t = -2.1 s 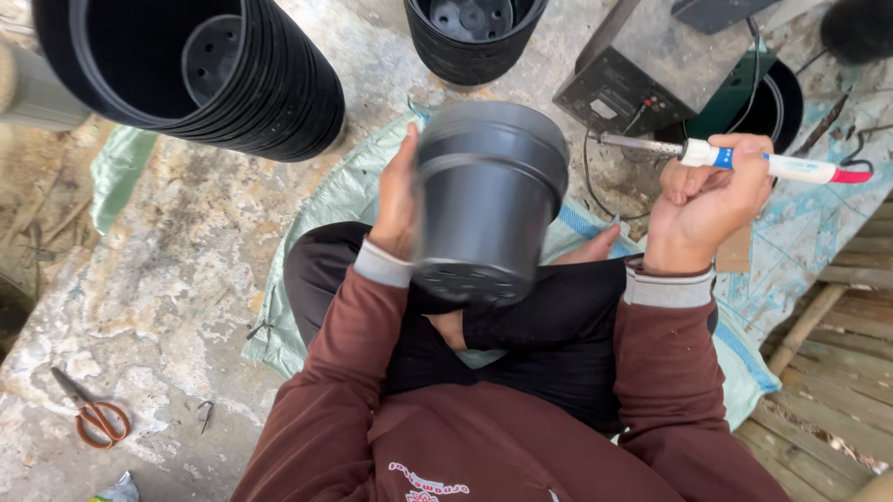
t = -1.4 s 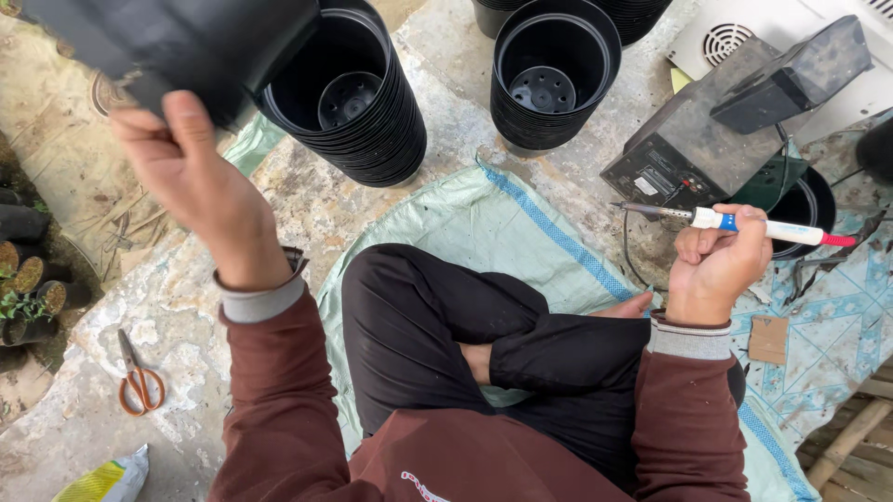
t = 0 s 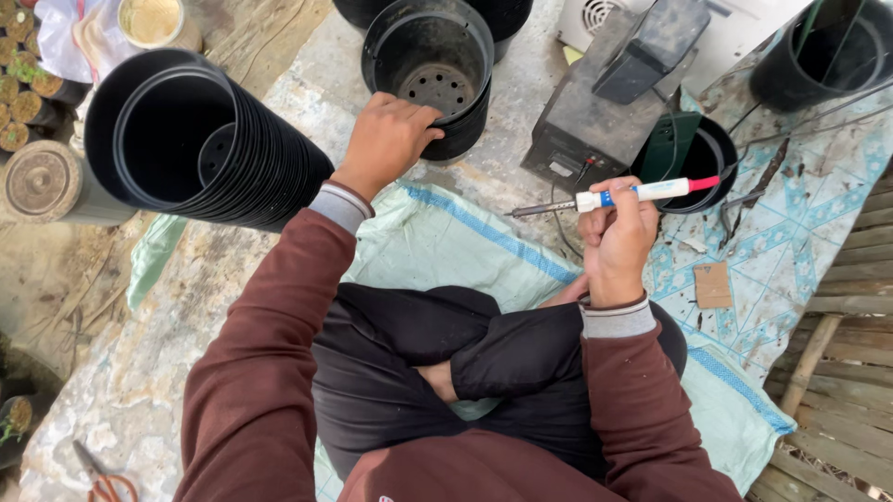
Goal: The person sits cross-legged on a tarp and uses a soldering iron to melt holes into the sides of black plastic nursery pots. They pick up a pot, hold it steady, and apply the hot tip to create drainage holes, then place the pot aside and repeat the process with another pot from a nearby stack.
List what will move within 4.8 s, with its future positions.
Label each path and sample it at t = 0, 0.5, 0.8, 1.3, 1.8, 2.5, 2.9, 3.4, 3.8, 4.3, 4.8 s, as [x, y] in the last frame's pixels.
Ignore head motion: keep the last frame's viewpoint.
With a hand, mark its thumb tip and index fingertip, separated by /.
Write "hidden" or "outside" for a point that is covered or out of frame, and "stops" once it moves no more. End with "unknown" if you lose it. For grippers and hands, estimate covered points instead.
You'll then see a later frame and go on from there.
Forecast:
white, blue and red soldering iron: [614, 198] [611, 197] [610, 196] [623, 237] [591, 222] [574, 235] [557, 241] [556, 240] [556, 239] [556, 238] [543, 236]
dusty gray-black plastic pot: [427, 67] [416, 42] [391, 25] [489, 212] [479, 242] [475, 232] [481, 229] stops
black plastic nursery pot: [430, 89] [422, 67] [409, 56] [517, 239] [477, 275] [473, 262] stops
left hand: [446, 133]/[439, 117] [440, 109]/[431, 100] [423, 93]/[412, 78] [482, 272]/[451, 215] [478, 264]/[478, 215] [451, 210]/[452, 223] [465, 206]/[462, 223] stops
right hand: [620, 184]/[603, 191] [616, 184]/[600, 192] [615, 182]/[597, 190] [625, 244]/[631, 209] [585, 214]/[578, 201] [552, 223]/[548, 226] [536, 230]/[535, 231] [536, 231]/[534, 230] [535, 230]/[533, 229] [535, 230]/[534, 229] [522, 228]/[521, 230]

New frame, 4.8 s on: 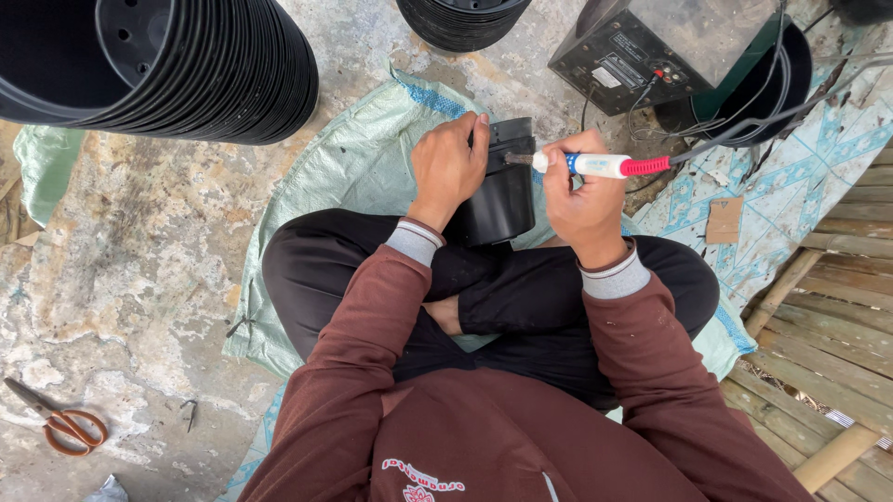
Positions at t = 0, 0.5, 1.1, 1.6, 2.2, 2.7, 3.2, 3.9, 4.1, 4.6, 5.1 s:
white, blue and red soldering iron: [578, 165] [567, 164] [562, 162] [680, 132] [621, 133] [640, 126] [623, 169] [596, 175] [594, 175] [593, 174] [582, 170]
dusty gray-black plastic pot: [494, 146] [493, 146] [493, 147] [499, 142] [523, 181] [501, 163] [490, 152] stops
black plastic nursery pot: [494, 190] [493, 190] [494, 189] [501, 190] [514, 235] [499, 210] [492, 197] stops
left hand: [484, 117]/[474, 140] [482, 117]/[473, 139] [483, 118]/[474, 139] [464, 110]/[465, 130] [453, 159]/[481, 139] [478, 139]/[469, 160] [472, 119]/[465, 145] stops
right hand: [553, 152]/[552, 154] [543, 151]/[544, 155] [538, 150]/[540, 155] [665, 115]/[648, 109] [621, 118]/[598, 119] [640, 114]/[619, 111] [599, 153]/[598, 153] [571, 159]/[572, 165] [570, 158]/[572, 164] [569, 159]/[571, 162] [557, 157]/[559, 161]

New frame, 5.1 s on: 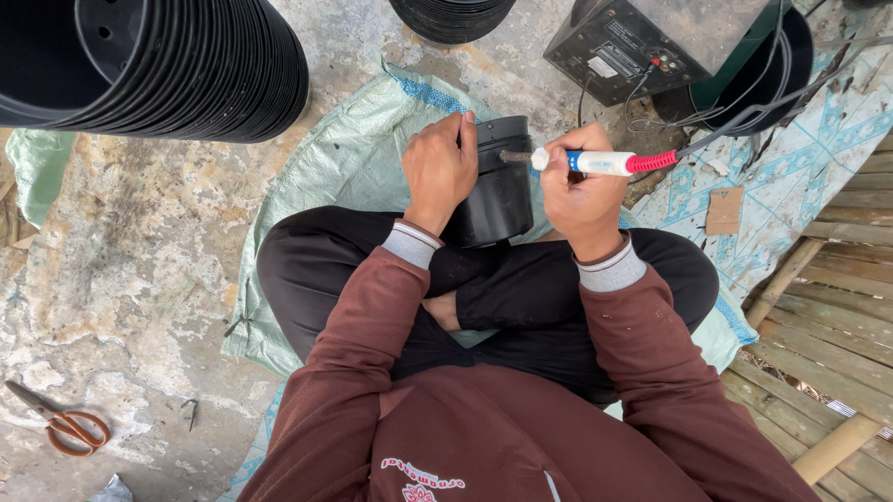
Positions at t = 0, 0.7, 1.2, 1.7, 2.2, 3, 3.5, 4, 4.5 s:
white, blue and red soldering iron: [579, 162] [565, 158] [557, 155] [658, 105] [612, 114] [639, 139] [600, 166] [594, 167] [583, 166]
dusty gray-black plastic pot: [490, 145] [489, 146] [490, 146] [513, 146] [517, 163] [492, 148] stops
black plastic nursery pot: [491, 191] [492, 191] [493, 191] [506, 206] [504, 217] [494, 196] stops
left hand: [471, 116]/[465, 138] [472, 116]/[465, 140] [473, 116]/[467, 138] [446, 101]/[455, 130] [435, 127]/[456, 99] [468, 117]/[464, 146] [473, 114]/[465, 143] stops
right hand: [553, 149]/[555, 153] [541, 147]/[545, 152] [534, 146]/[540, 152] [662, 91]/[640, 87] [613, 101]/[595, 101] [612, 122]/[616, 115] [573, 149]/[577, 154] [566, 151]/[572, 157] [555, 152]/[560, 159]

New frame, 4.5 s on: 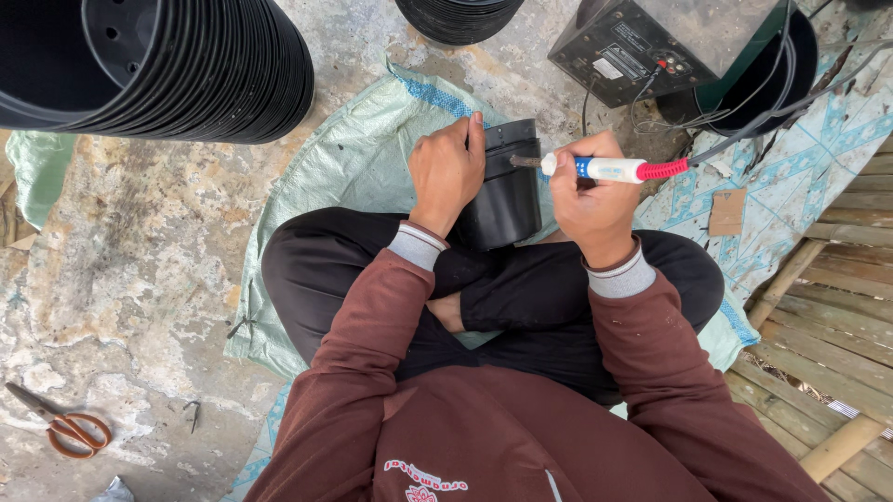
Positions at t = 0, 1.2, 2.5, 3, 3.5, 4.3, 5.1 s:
white, blue and red soldering iron: [589, 167] [569, 165] [723, 102] [720, 103] [700, 108] [686, 114] [688, 165]
dusty gray-black plastic pot: [497, 148] [497, 149] outside outside outside outside [509, 129]
black plastic nursery pot: [500, 194] [499, 194] outside outside outside stops
black plastic nursery pot: [459, 3] [459, 3] [459, 3] [459, 3] [459, 3] outside [545, 188]
left hand: [480, 118]/[471, 145] [480, 119]/[473, 145] outside [184, 5]/[160, 86] outside outside [495, 219]/[470, 155]
right hand: [561, 154]/[566, 160] [545, 154]/[552, 161] [738, 77]/[717, 93] [731, 81]/[709, 94] [712, 86]/[692, 98] [696, 93]/[676, 103] [687, 172]/[701, 134]

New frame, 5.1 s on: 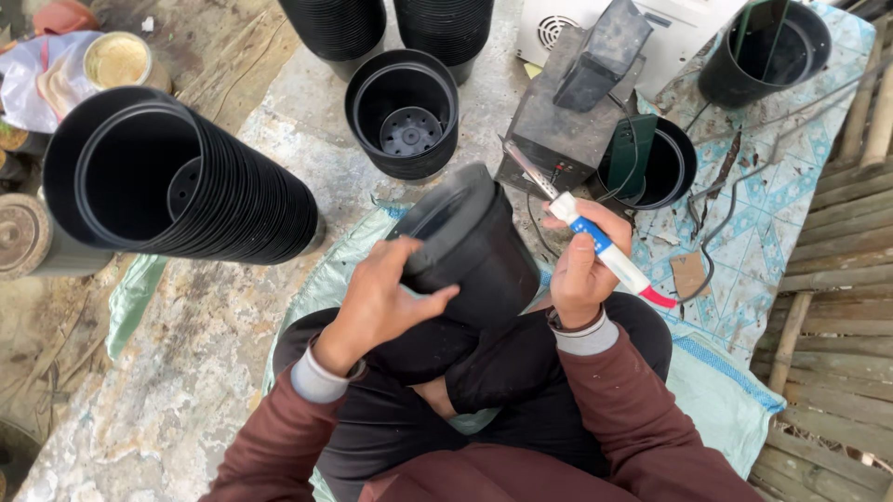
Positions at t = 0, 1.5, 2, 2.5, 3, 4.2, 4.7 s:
white, blue and red soldering iron: [586, 229] [570, 221] [563, 252] [557, 255] [554, 253] [531, 245] [522, 245]
dusty gray-black plastic pot: [451, 226] [465, 247] [473, 252] stops
black plastic nursery pot: [477, 261] [470, 280] stops
left hand: [454, 295]/[425, 248] [440, 226]/[442, 242] [460, 226]/[460, 247] stops
right hand: [585, 234]/[589, 206] [553, 214]/[551, 210] [539, 243]/[539, 243] [533, 247]/[533, 246] [527, 245]/[530, 246] [508, 238]/[513, 242] [501, 242]/[505, 244]

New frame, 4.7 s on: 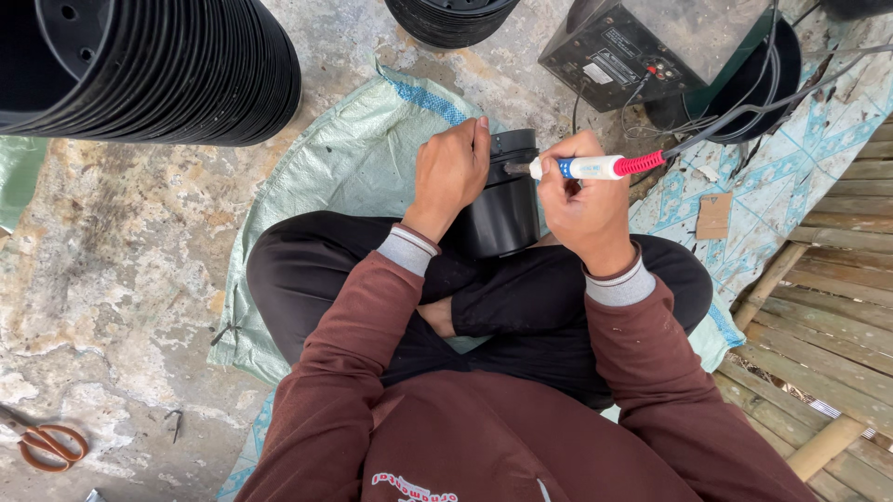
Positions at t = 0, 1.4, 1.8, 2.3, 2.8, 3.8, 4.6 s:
white, blue and red soldering iron: [572, 167] [592, 125] [620, 135] [673, 132] [646, 160] [603, 181] [646, 182]
dusty gray-black plastic pot: [497, 156] [514, 158] [516, 186] [490, 161] stops
black plastic nursery pot: [498, 202] [508, 238] [502, 242] [491, 210] stops
left hand: [485, 120]/[478, 148] [406, 124]/[439, 140] [450, 156]/[465, 140] [464, 129]/[456, 150] [473, 119]/[465, 142] stops
right hand: [546, 159]/[551, 162] [615, 117]/[590, 110] [613, 124]/[601, 120] [665, 118]/[658, 103] [622, 146]/[614, 146] [576, 168]/[579, 166] [609, 164]/[610, 170]

